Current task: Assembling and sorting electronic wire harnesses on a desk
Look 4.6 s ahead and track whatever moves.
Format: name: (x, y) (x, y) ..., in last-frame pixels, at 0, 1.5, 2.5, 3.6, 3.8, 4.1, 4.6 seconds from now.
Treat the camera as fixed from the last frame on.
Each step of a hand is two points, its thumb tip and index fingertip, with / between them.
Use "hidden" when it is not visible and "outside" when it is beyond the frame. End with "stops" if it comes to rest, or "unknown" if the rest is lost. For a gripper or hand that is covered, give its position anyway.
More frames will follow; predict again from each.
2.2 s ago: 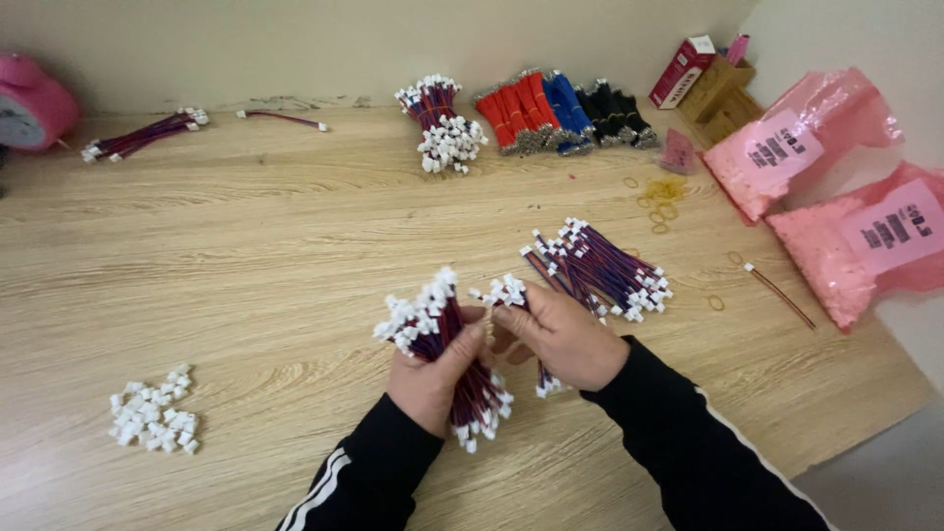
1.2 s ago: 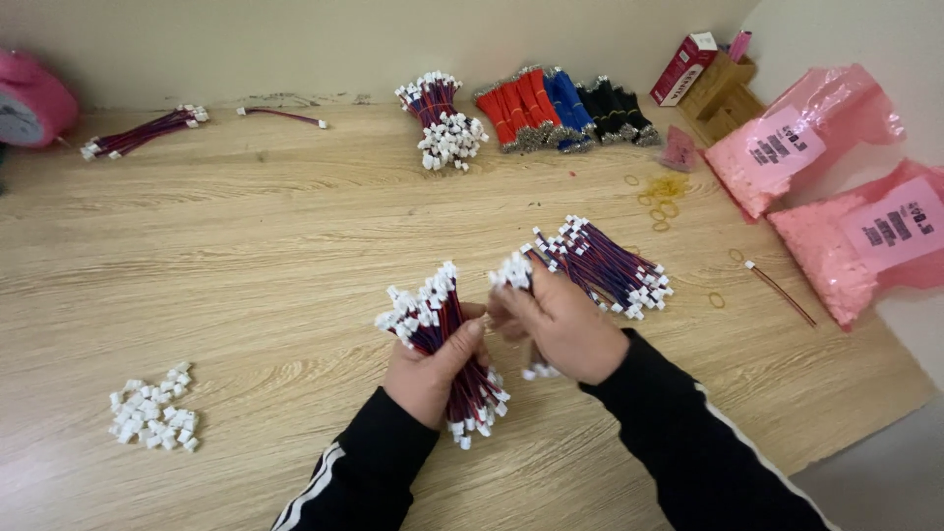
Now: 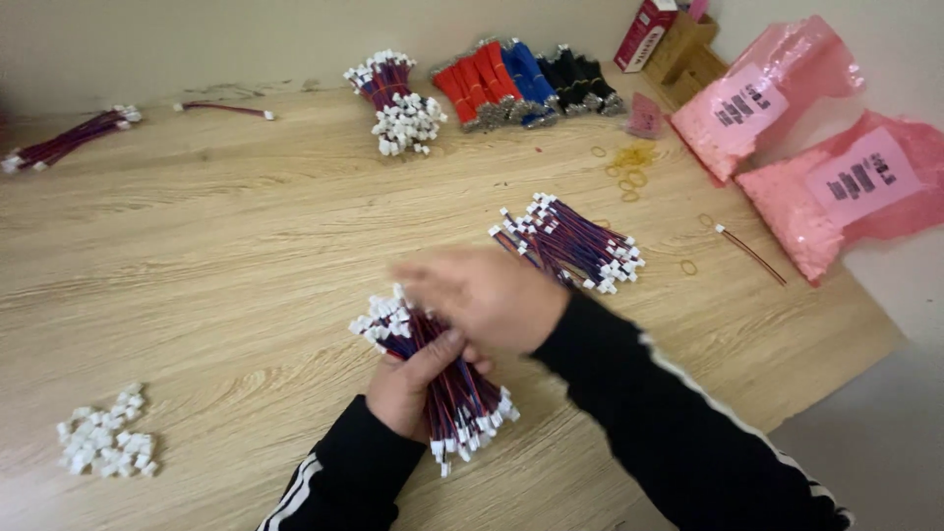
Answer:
large bundle of red and blue wire harnesses: (440, 376) (413, 358) (413, 356) (401, 354) (398, 352) (389, 346) (401, 354)
small bunch of wire harnesses: hidden (567, 239) (553, 275) (486, 319) (476, 312) stops
left hand: (461, 335)/(465, 336) (428, 314)/(432, 316) (430, 314)/(431, 312) (435, 313)/(435, 314) (427, 310)/(429, 313) (416, 297)/(419, 299) (438, 310)/(434, 316)
right hand: (407, 288)/(385, 271) (559, 238)/(561, 251) (558, 260)/(515, 258) (505, 339)/(490, 327) (498, 329)/(487, 323) (495, 321)/(477, 317) (483, 313)/(494, 320)

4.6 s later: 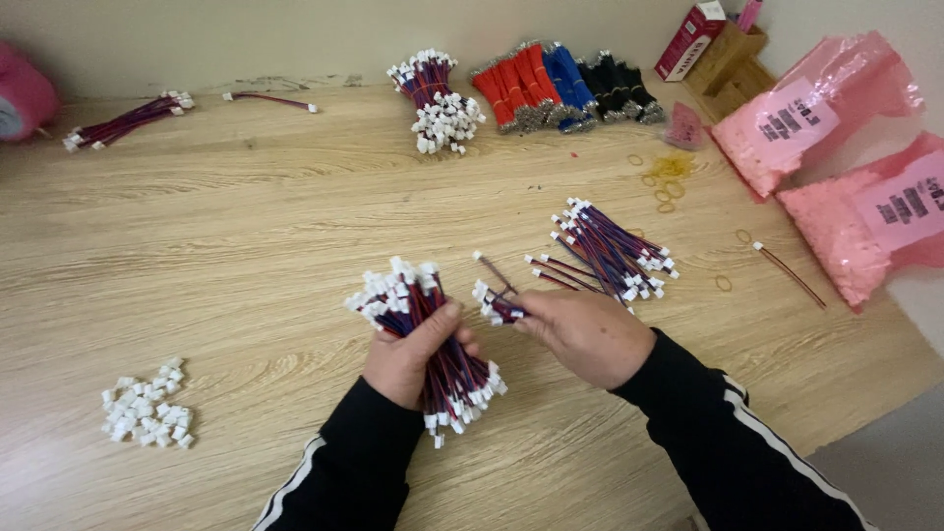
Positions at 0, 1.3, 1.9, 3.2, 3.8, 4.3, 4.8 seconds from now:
large bundle of red and blue wire harnesses: (429, 348) (415, 331) (420, 330) (411, 332) (392, 327) (458, 358) (450, 352)
small bunch of wire harnesses: (512, 307) (496, 308) (490, 321) (502, 307) (585, 235) (537, 248) (500, 306)
left hand: (468, 307)/(463, 313) (448, 300)/(443, 302) (457, 303)/(443, 284) (453, 302)/(443, 291) (430, 287)/(421, 278) (494, 331)/(488, 327) (485, 325)/(482, 329)
right hand: (514, 313)/(524, 321) (497, 329)/(489, 311) (503, 329)/(492, 330) (498, 328)/(501, 245) (557, 218)/(548, 220) (517, 220)/(504, 234) (473, 301)/(480, 330)

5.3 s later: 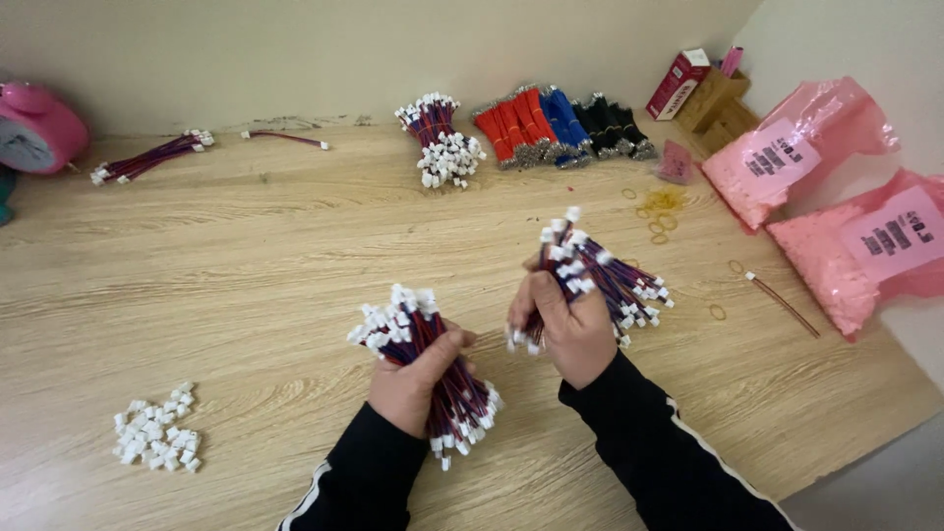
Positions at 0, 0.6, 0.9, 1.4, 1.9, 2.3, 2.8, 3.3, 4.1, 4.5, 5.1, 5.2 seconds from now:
small bunch of wire harnesses: (549, 283) (537, 301) (528, 301) (494, 347) (506, 314) (485, 334) hidden hidden hidden hidden hidden hidden
small bunch of wire harnesses: hidden hidden hidden hidden hidden hidden hidden (594, 285) (588, 291) (602, 273) (637, 256) (634, 257)
left hand: (463, 335)/(465, 337) (453, 332)/(448, 330) (454, 322)/(447, 319) (473, 341)/(467, 337) (464, 336)/(458, 333) (494, 354)/(477, 338) (469, 362)/(453, 321) (456, 341)/(453, 328) stops
right hand: (538, 273)/(526, 272) (516, 274)/(503, 282) (504, 283)/(491, 292) (507, 339)/(487, 329) (488, 323)/(492, 312) (458, 307)/(454, 297) (455, 337)/(448, 284) (564, 313)/(606, 263) (569, 314)/(590, 300) (590, 282)/(607, 280) (618, 250)/(618, 272) (619, 243)/(599, 266)

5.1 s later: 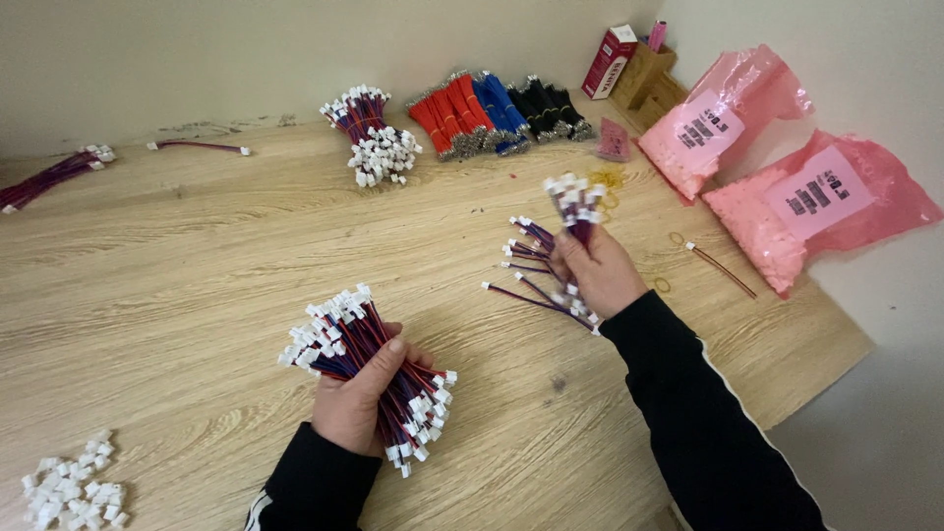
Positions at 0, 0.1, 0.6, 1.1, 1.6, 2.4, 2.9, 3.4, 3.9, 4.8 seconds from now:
large bundle of red and blue wire harnesses: (372, 376) (371, 375) (371, 374) (336, 365) (349, 369) (360, 372) (384, 367) (365, 377) stops
small bunch of wire harnesses: (578, 239) (576, 240) (518, 277) (468, 290) (471, 322) (443, 335) hidden hidden hidden hidden
small bunch of wire harnesses: (543, 258) (543, 258) (543, 258) (543, 258) (543, 258) (543, 258) (543, 258) (543, 258) (547, 262) (546, 280)
left hand: (401, 344)/(398, 330) (400, 344)/(396, 331) (400, 341)/(397, 330) (383, 332)/(379, 318) (407, 344)/(401, 331) (415, 344)/(408, 331) (438, 359)/(415, 316) (393, 346)/(409, 348) (396, 348)/(399, 346) (392, 348)/(399, 348)
right hand: (559, 234)/(562, 256) (559, 228)/(543, 253) (496, 274)/(485, 289) (457, 294)/(463, 291) (455, 323)/(465, 325) (448, 336)/(435, 330) (407, 325)/(382, 301) (432, 353)/(446, 256) (541, 280)/(565, 271) (597, 250)/(597, 254)

